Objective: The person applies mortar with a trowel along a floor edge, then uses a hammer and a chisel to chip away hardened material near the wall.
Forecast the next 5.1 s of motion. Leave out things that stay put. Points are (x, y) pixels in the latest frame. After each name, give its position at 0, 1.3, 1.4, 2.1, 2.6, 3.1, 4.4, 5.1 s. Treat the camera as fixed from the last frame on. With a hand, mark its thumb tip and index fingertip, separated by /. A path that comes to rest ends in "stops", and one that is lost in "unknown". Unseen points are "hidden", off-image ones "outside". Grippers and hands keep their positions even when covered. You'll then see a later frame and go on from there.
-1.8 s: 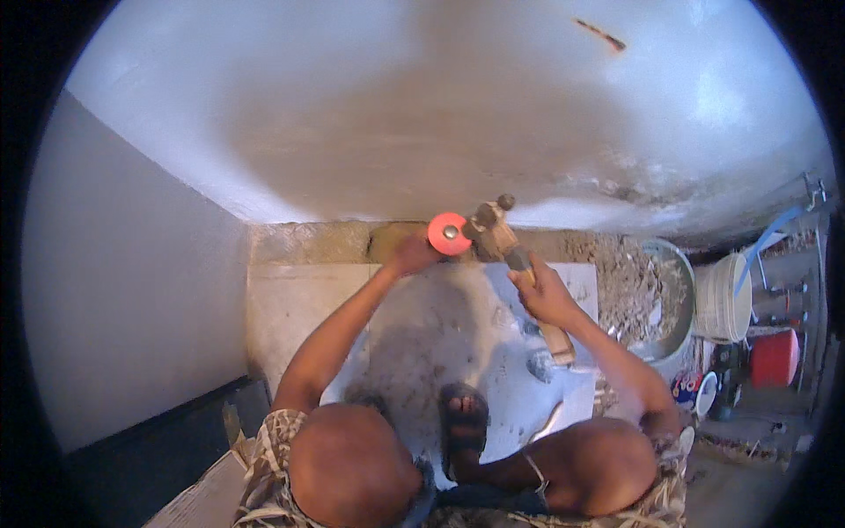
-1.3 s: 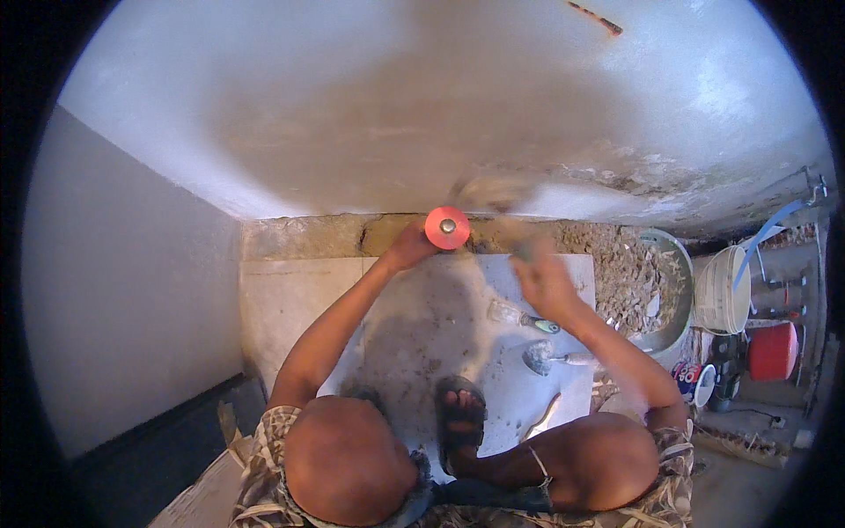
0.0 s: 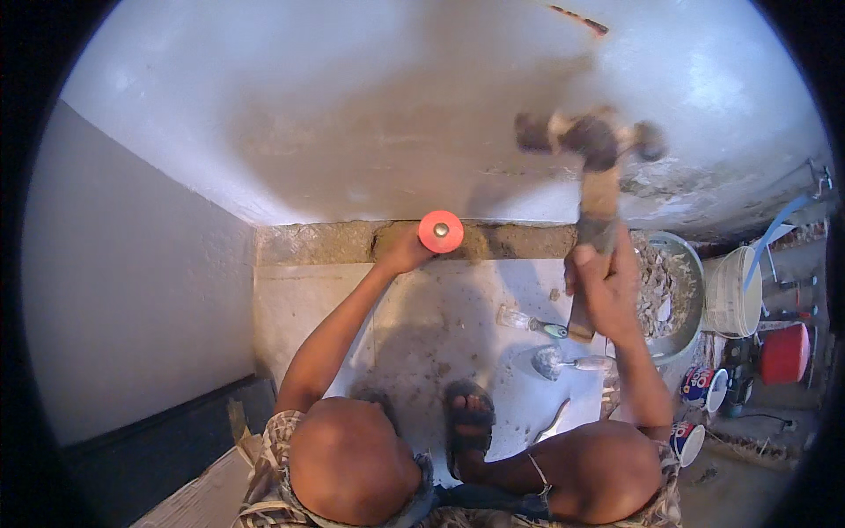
chisel with orange hand guard: (441, 232) (413, 233) (430, 226) (461, 224) (338, 220) (335, 215) (329, 210) (356, 211)
ball-peen hammer with wooden handle: (597, 211) (513, 336) (504, 358) (462, 394) (467, 392) (471, 393) (472, 390) (424, 187)
left hand: (441, 245)/(439, 230) (427, 237)/(422, 230) (440, 234)/(436, 227) (475, 232)/(473, 229) (355, 221)/(351, 211) (349, 217)/(344, 209) (342, 222)/(340, 212) (367, 220)/(360, 206)
right hand: (579, 245)/(579, 231) (507, 348)/(510, 348) (499, 367)/(501, 365) (464, 411)/(462, 398) (467, 408)/(468, 408) (477, 410)/(474, 409) (476, 404)/(473, 406) (423, 246)/(437, 208)

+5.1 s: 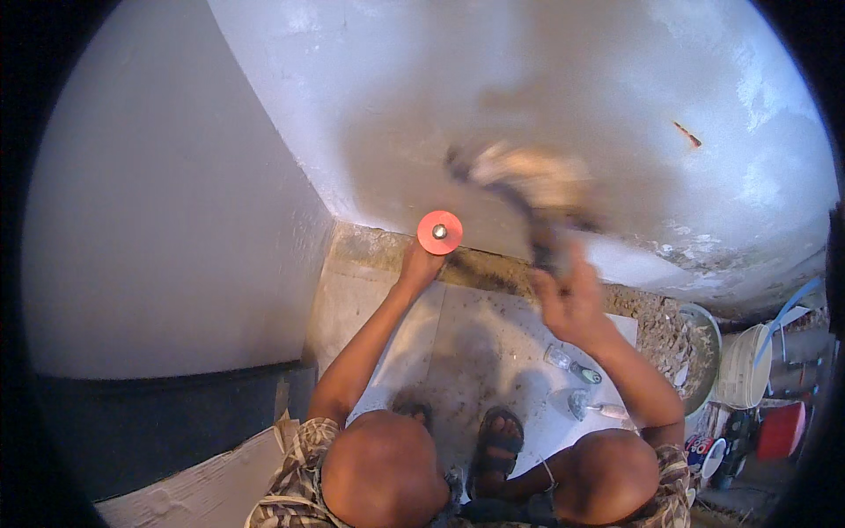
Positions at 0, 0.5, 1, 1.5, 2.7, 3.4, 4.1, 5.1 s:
chisel with orange hand guard: (440, 232) (447, 233) (444, 234) (440, 234) (442, 238) (433, 242) (435, 243) (520, 303)
ball-peen hammer with wooden handle: (541, 227) (696, 197) (524, 242) (498, 261) (495, 263) (487, 269) (490, 267) (576, 315)
left hand: (449, 244)/(443, 229) (454, 241)/(449, 229) (456, 242)/(451, 227) (457, 245)/(455, 224) (461, 246)/(460, 229) (457, 248)/(454, 227) (453, 249)/(453, 232) (523, 309)/(523, 284)
right hand: (533, 273)/(545, 246) (604, 251)/(592, 227) (527, 275)/(544, 260) (503, 286)/(515, 269) (513, 278)/(525, 259) (500, 290)/(510, 278) (497, 290)/(507, 273) (569, 329)/(565, 336)

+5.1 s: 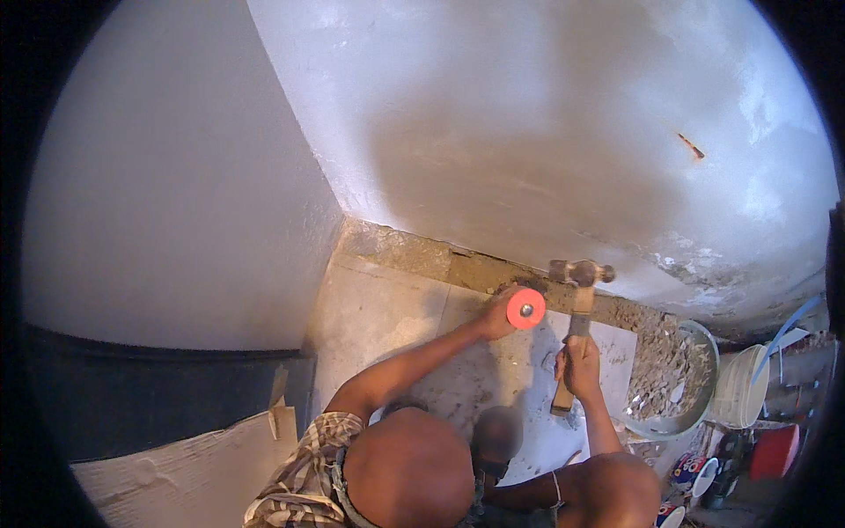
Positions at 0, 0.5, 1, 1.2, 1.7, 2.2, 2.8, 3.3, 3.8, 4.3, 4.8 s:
chisel with orange hand guard: (524, 309) (423, 233) (434, 247) (436, 249) (438, 250) (444, 241) (426, 246) (429, 250) stops
ball-peen hammer with wooden handle: (580, 323) (575, 322) (670, 262) (485, 276) (703, 164) (551, 192) (496, 244) (475, 259) (649, 167) (678, 121) (493, 222)
left hand: (527, 315)/(528, 291) (440, 239)/(438, 238) (444, 255)/(443, 243) (455, 255)/(455, 239) (451, 259)/(451, 243) (447, 255)/(448, 245) (436, 258)/(440, 246) (443, 257)/(447, 246) (440, 265)/(442, 249) stops
right hand: (572, 337)/(567, 343) (568, 340)/(563, 343) (578, 307)/(575, 283) (501, 299)/(514, 275) (602, 206)/(580, 199) (543, 234)/(550, 244) (507, 267)/(511, 262) (492, 280)/(498, 264) (540, 217)/(537, 203) (641, 178)/(601, 167) (516, 254)/(522, 250)

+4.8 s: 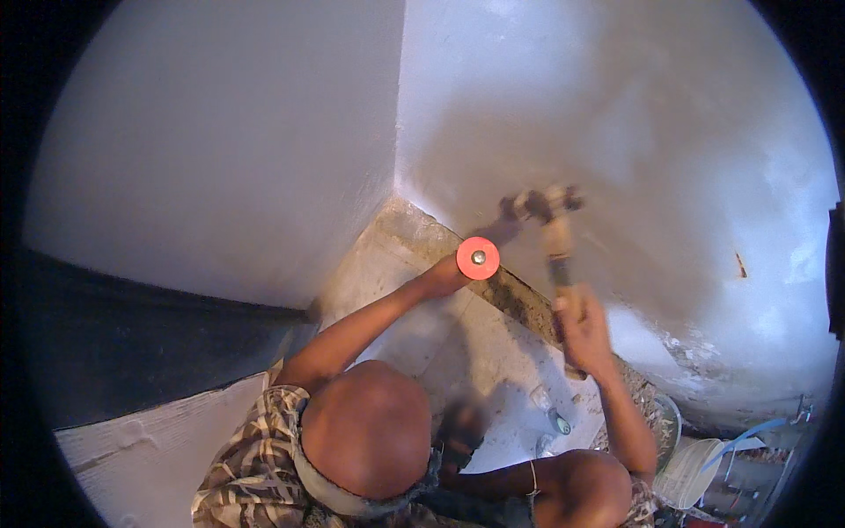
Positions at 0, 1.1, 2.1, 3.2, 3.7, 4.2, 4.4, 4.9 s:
ball-peen hammer with wooden handle: (558, 261) (532, 290) (706, 274) (529, 276) (634, 288) (776, 262) (575, 274) (724, 267)
right hand: (570, 299)/(572, 296) (554, 317)/(562, 309) (649, 311)/(623, 303) (543, 303)/(548, 294) (589, 311)/(586, 289) (707, 279)/(667, 268) (556, 312)/(560, 294) (635, 312)/(612, 291)

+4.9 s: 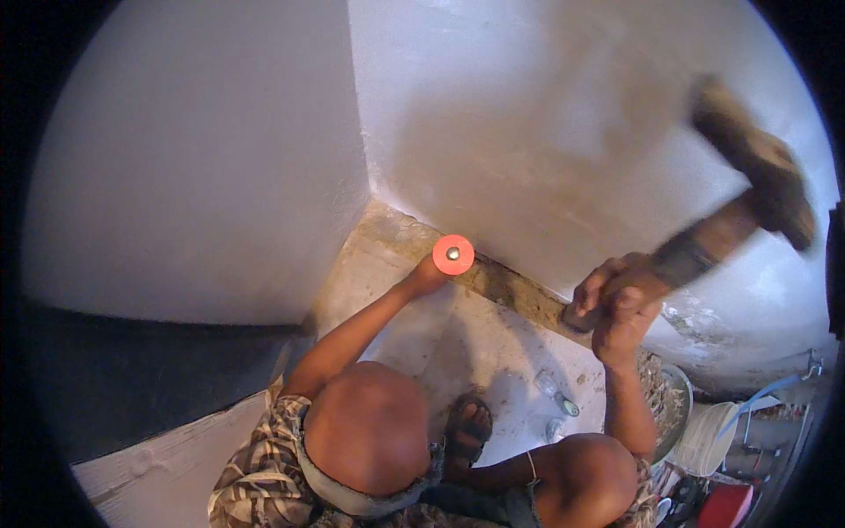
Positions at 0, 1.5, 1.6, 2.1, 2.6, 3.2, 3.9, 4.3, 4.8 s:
chisel with orange hand guard: (453, 255) (504, 302) (519, 304) (509, 290) (548, 328) (432, 232) (493, 285) (483, 263) (515, 303)
ball-peen hammer with wooden handle: (706, 240) (455, 414) (440, 385) (458, 415) (454, 412) (450, 408) (451, 411) stops
left hand: (459, 267)/(463, 252) (508, 312)/(506, 293) (528, 318)/(526, 301) (515, 299)/(513, 282) (552, 338)/(556, 318) (445, 239)/(444, 233) (499, 298)/(500, 279) (492, 278)/(489, 262) (516, 312)/(521, 286)
right hand: (619, 294)/(595, 275) (459, 441)/(457, 439) (458, 440)/(456, 440) (463, 439)/(461, 444) (467, 440)/(465, 447) (458, 434)/(456, 441) stops

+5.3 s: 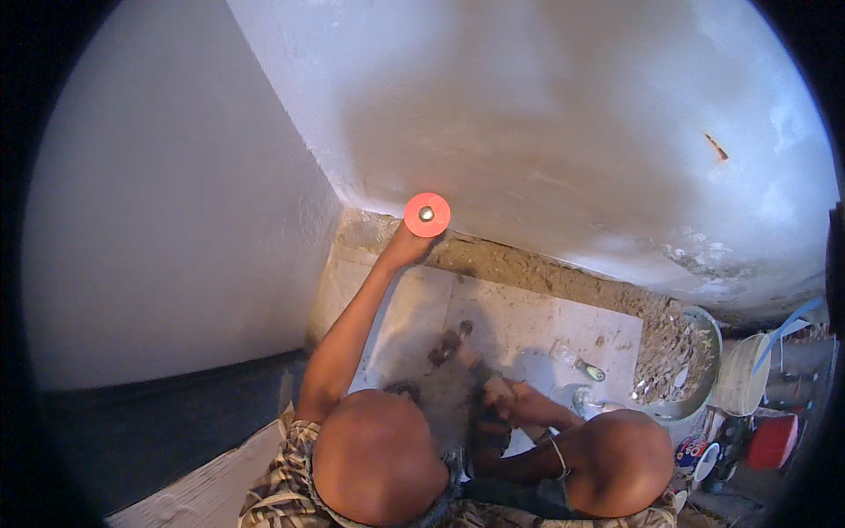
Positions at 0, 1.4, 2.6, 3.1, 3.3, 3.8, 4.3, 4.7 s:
chisel with orange hand guard: (426, 215) (445, 237) (431, 222) (430, 221) (434, 224) (438, 219) (437, 221) (436, 226)
ball-peen hammer with wooden handle: (482, 374) (489, 240) (488, 241) (710, 163) (487, 241) (687, 169) (628, 119) (488, 245)
left hand: (442, 224)/(440, 214) (455, 242)/(455, 224) (452, 230)/(451, 211) (441, 232)/(440, 217) (453, 229)/(453, 211) (446, 231)/(446, 212) (443, 230)/(442, 216) (454, 226)/(449, 206)
right hand: (493, 396)/(488, 395) (510, 269)/(519, 254) (510, 273)/(519, 255) (604, 225)/(578, 198) (511, 274)/(516, 255) (554, 228)/(549, 216) (583, 197)/(565, 204) (506, 267)/(515, 260)

